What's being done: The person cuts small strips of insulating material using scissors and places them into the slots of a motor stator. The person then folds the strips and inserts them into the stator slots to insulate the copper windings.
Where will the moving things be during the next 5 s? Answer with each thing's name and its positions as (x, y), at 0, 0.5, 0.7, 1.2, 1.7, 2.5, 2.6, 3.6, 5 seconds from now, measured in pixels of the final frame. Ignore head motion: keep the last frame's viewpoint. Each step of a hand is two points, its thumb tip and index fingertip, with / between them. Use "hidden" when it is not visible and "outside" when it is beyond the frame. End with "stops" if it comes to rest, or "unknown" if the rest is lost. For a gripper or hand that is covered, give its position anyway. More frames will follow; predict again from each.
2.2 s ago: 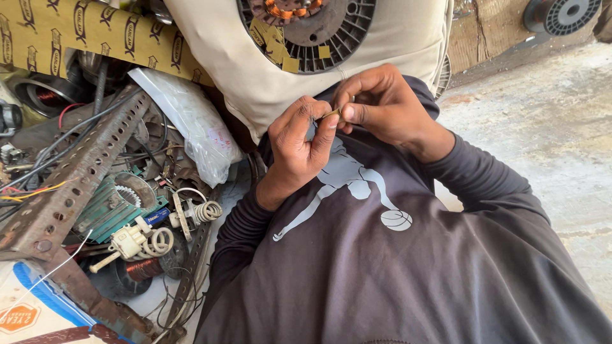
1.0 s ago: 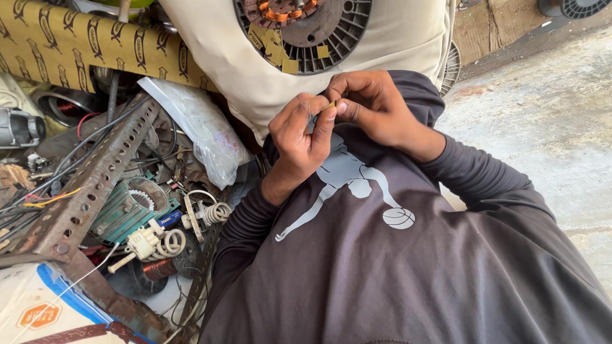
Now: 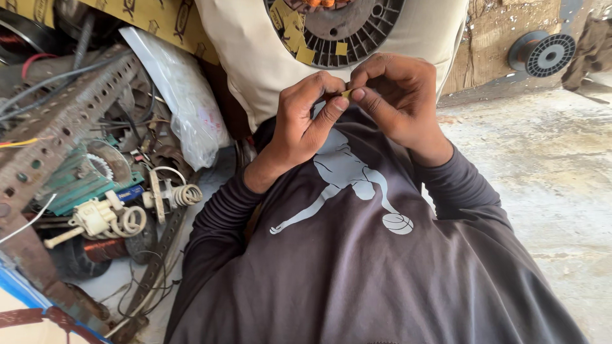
small yellow insulation strip: (346, 94) (359, 103) (361, 117) (361, 118) (361, 124) (360, 116) (358, 117) (350, 108) (346, 85)
left hand: (346, 94)/(341, 93) (353, 102)/(347, 99) (356, 111)/(352, 111) (361, 119)/(355, 113) (363, 123)/(356, 117) (356, 116)/(353, 111) (355, 117)/(353, 110) (351, 105)/(344, 107) (339, 88)/(336, 81)
right hand: (356, 92)/(357, 89) (372, 106)/(366, 98) (376, 111)/(365, 107) (365, 119)/(365, 117) (365, 123)/(366, 119) (363, 117)/(363, 115) (362, 117)/(363, 116) (356, 108)/(351, 109) (354, 90)/(355, 84)

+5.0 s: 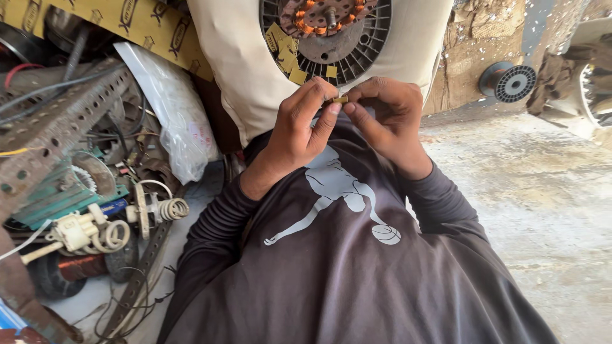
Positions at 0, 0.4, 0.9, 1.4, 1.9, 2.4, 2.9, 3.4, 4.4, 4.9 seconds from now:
motor stator with copper windings: (325, 12) (325, 12) (325, 12) (325, 12) (325, 12) (325, 12) (352, 4) outside outside (327, 4)
small yellow insulation strip: (341, 99) (346, 101) (339, 104) (341, 87) (345, 49) (355, 46) (360, 18) (359, 6) hidden hidden
left hand: (336, 101)/(333, 96) (340, 107)/(336, 104) (339, 104)/(332, 108) (338, 89)/(331, 85) (336, 51)/(330, 45) (349, 34)/(343, 21) (324, 16)/outside (326, 7)/outside (340, 20)/outside (327, 29)/outside
right hand: (349, 104)/(350, 98) (357, 101)/(359, 101) (352, 101)/(354, 102) (349, 88)/(356, 91) (349, 59)/(359, 39) (356, 52)/(366, 30) (355, 26)/(373, 6) (352, 8)/(368, 1) (344, 10)/outside (344, 29)/outside

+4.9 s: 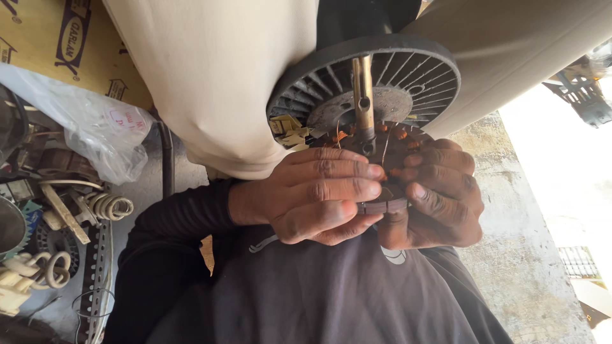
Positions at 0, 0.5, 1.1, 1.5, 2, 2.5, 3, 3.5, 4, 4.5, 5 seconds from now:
motor stator with copper windings: (378, 170) (374, 164) (385, 165) (397, 190) (418, 232) (433, 243) stops
small yellow insulation strip: hidden hidden hidden hidden hidden hidden (398, 270) (409, 302) (417, 309) (413, 305) (415, 297)
left hand: (373, 210)/(352, 204) (372, 203)/(339, 198) (387, 209)/(367, 184) (406, 192)/(372, 192) (362, 232)/(367, 215) (318, 238)/(311, 238) (387, 255)/(379, 246) (400, 277)/(390, 270) (402, 282)/(396, 282) (399, 282)/(389, 277) (401, 274)/(393, 271)
right hand: (386, 192)/(413, 189) (387, 186)/(410, 180) (393, 190)/(426, 170) (418, 190)/(446, 168) (425, 212)/(449, 218) (329, 181)/(340, 180) (385, 230)/(386, 220) (400, 266)/(391, 253) (398, 275)/(395, 264) (396, 270)/(390, 259) (393, 264)/(386, 253)

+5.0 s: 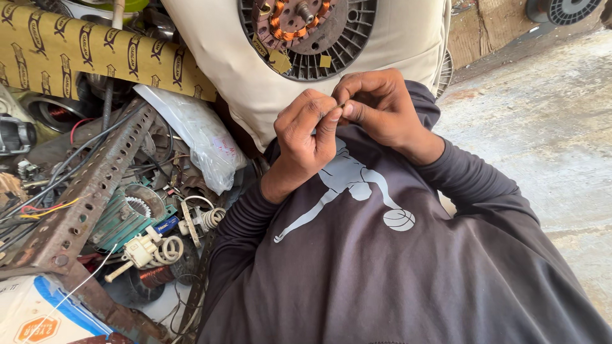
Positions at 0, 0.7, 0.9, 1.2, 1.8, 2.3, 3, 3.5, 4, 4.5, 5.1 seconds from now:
small yellow insulation strip: (341, 105) (329, 90) (326, 91) (330, 97) (339, 102) (340, 110) (335, 107) (336, 104) (332, 103) (331, 101) (325, 94)
left hand: (337, 101)/(333, 105) (320, 92)/(321, 95) (331, 100)/(322, 104) (333, 104)/(325, 102) (336, 100)/(335, 106) (337, 107)/(332, 110) (332, 103)/(331, 111) (333, 102)/(330, 107) (327, 97)/(324, 104) (329, 95)/(325, 98) (321, 94)/(326, 91)
right hand: (341, 107)/(341, 107) (335, 96)/(338, 91) (334, 91)/(337, 86) (336, 94)/(337, 90) (350, 101)/(345, 96) (344, 110)/(345, 107) (346, 104)/(342, 105) (339, 106)/(339, 107) (341, 106)/(340, 102) (337, 102)/(340, 99) (342, 87)/(331, 88)

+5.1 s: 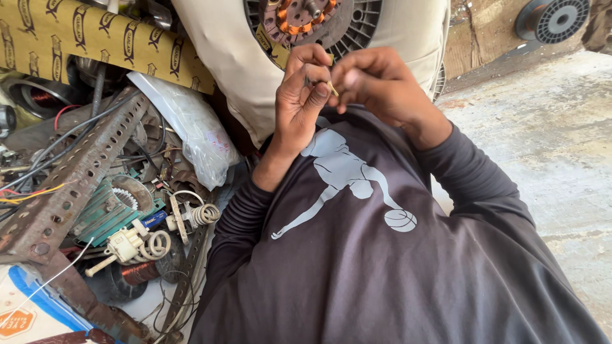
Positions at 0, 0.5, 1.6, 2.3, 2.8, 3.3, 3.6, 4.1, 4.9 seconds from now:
motor stator with copper windings: (301, 12) (301, 12) (301, 12) (301, 12) outside outside outside outside (315, 23)
small yellow insulation strip: (332, 89) (331, 87) (326, 98) (337, 5) (318, 3) hidden hidden hidden hidden
left hand: (328, 88)/(333, 86) (325, 85)/(322, 80) (324, 102)/(315, 107) outside (277, 3)/outside outside outside (301, 16)/outside (291, 25)/(263, 24)
right hand: (349, 83)/(338, 84) (337, 86)/(341, 79) (338, 92)/(344, 96) (335, 20)/(339, 1) (314, 10)/outside (304, 0)/outside outside outside (314, 26)/outside

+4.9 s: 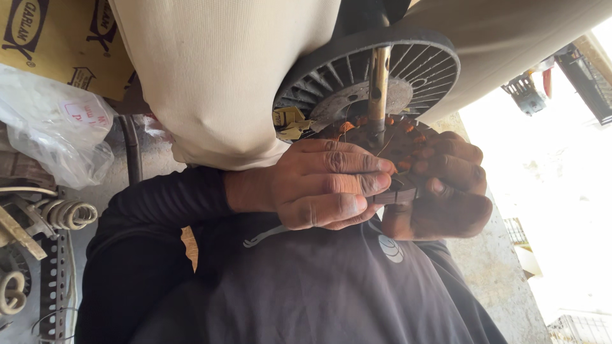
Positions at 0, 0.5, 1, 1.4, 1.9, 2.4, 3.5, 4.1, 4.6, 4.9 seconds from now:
motor stator with copper windings: (382, 161) (380, 165) (391, 180) (407, 189) (445, 236) (443, 230) outside stops
small yellow insulation strip: hidden hidden hidden hidden hidden hidden hidden (385, 232) (401, 262) (406, 277)
left hand: (379, 194)/(356, 198) (381, 214)/(363, 208) (396, 219)/(381, 192) (403, 211)/(394, 186) (413, 235)/(432, 199) (416, 220)/(431, 195) (324, 255)/(318, 250) (393, 243)/(385, 236) (405, 274)/(399, 270) (412, 287)/(407, 286)
right hand: (391, 184)/(437, 184) (390, 215)/(431, 188) (404, 203)/(447, 189) (423, 186)/(458, 185) (430, 224)/(449, 230) (422, 173)/(437, 191) (331, 185)/(338, 187) (393, 220)/(395, 214) (412, 252)/(404, 242) (411, 271)/(402, 257)

